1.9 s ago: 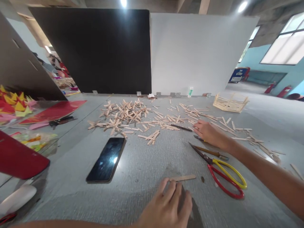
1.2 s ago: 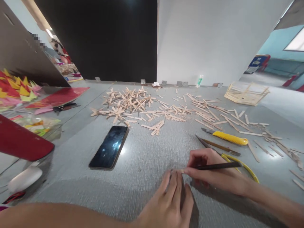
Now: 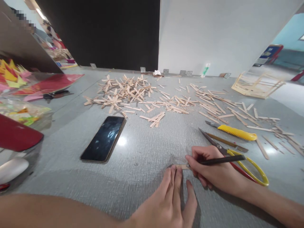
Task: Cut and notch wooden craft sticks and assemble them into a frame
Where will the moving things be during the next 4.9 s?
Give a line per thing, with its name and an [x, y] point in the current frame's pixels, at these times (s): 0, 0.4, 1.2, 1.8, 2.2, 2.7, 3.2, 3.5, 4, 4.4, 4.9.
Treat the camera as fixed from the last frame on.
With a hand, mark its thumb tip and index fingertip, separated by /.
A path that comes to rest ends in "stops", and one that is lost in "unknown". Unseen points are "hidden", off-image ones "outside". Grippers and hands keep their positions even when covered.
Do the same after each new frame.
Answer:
black pen: [218, 161] [217, 161] [219, 150] [221, 160] [218, 160] stops
left hand: [184, 200]/[189, 184] [185, 201]/[188, 185] [190, 204]/[188, 184] [191, 207]/[188, 180] stops
right hand: [183, 162]/[197, 171] [183, 161]/[198, 172] [187, 152]/[204, 162] [185, 159]/[201, 170] [184, 158]/[199, 170] [184, 158]/[201, 171] [185, 158]/[200, 171] [186, 158]/[202, 171] stops

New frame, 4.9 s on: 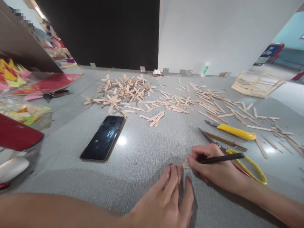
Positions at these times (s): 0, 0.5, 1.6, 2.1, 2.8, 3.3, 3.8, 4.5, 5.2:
black pen: [218, 159] [218, 158] [219, 158] [215, 158] [216, 159] [218, 158] [248, 150] [230, 172] [229, 166]
wooden craft stick: [184, 167] [185, 167] [185, 166] [186, 166] [185, 167] [186, 166] [190, 164] [193, 169] [189, 169]
left hand: [190, 207]/[188, 179] [190, 206]/[188, 179] [190, 207]/[188, 179] [188, 206]/[189, 182] [191, 208]/[189, 180] [191, 209]/[188, 180] [190, 216]/[190, 203] [190, 205]/[187, 180] [176, 179]/[184, 174]
right hand: [185, 157]/[202, 169] [186, 159]/[201, 171] [187, 159]/[203, 171] [183, 159]/[199, 170] [185, 158]/[202, 168] [187, 160]/[202, 171] [207, 135]/[203, 148] [198, 158]/[201, 163] [192, 154]/[191, 163]

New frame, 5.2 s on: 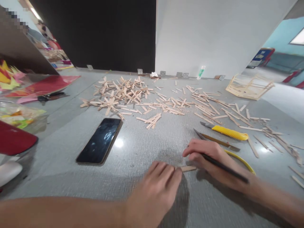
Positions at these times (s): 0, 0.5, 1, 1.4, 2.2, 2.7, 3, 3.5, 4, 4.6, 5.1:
black pen: [221, 166] [223, 192] [232, 190] [235, 190] [235, 191] [236, 189] [232, 191] [232, 192] [226, 193] [227, 193] [223, 191]
wooden craft stick: [184, 169] [186, 161] [192, 170] [194, 171] [196, 171] [195, 168] [194, 171] [196, 176] [194, 175] [194, 177] [193, 173]
left hand: [172, 179]/[180, 175] [173, 168]/[183, 163] [177, 174]/[191, 175] [178, 175]/[191, 172] [181, 180]/[196, 173] [182, 176]/[194, 170] [177, 179]/[193, 174] [175, 178]/[195, 179] [161, 193]/[188, 174] [174, 186]/[185, 181] [169, 185]/[187, 172]
right hand: [187, 155]/[187, 163] [203, 169]/[190, 162] [205, 166]/[196, 173] [209, 166]/[198, 176] [206, 171]/[207, 180] [209, 170]/[201, 173] [217, 171]/[205, 177] [226, 173]/[209, 183] [221, 175]/[203, 181] [223, 176]/[207, 185] [211, 173]/[205, 181]

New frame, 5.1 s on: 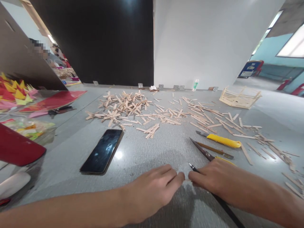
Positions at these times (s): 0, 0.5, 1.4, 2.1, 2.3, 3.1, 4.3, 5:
black pen: [217, 197] [229, 160] [202, 170] [204, 169] [205, 170] [204, 170] [215, 148] [205, 169]
wooden craft stick: [187, 179] [177, 178] stops
left hand: [166, 193]/[182, 179] [173, 185]/[175, 178] [177, 207]/[176, 191] [176, 215]/[182, 200] [179, 217]/[182, 200] [176, 214]/[182, 197] [173, 213]/[182, 199] [179, 212]/[181, 194]
right hand: [205, 179]/[199, 188] [201, 145]/[200, 148] [172, 173]/[187, 183] [173, 174]/[188, 182] [174, 173]/[188, 182] [173, 171]/[188, 183] [186, 144]/[198, 155] [176, 173]/[189, 181]

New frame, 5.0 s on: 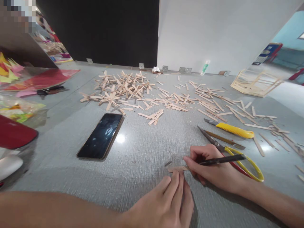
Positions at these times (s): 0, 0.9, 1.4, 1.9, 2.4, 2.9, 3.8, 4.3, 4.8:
black pen: [218, 161] [215, 160] [215, 160] [215, 160] [216, 158] [216, 158] [217, 157] stops
right hand: [182, 163]/[198, 171] [181, 162]/[199, 172] [182, 159]/[201, 169] [184, 159]/[202, 168] [185, 160]/[203, 169] [186, 160]/[203, 170] [188, 161]/[202, 172] [187, 160]/[202, 170] [186, 159]/[201, 168]

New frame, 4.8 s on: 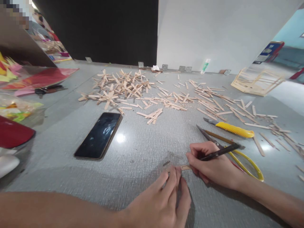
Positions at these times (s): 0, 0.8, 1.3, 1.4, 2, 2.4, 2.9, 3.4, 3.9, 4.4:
black pen: [216, 154] [215, 156] [216, 156] [216, 156] [216, 156] [216, 156] [217, 155] [216, 155] [214, 160] [212, 160]
right hand: [184, 158]/[199, 168] [182, 158]/[199, 169] [184, 160]/[202, 170] [185, 160]/[202, 170] [187, 161]/[201, 172] [187, 161]/[200, 171] [187, 161]/[200, 171] [187, 160]/[204, 169] [180, 164]/[198, 174] [179, 164]/[197, 173]

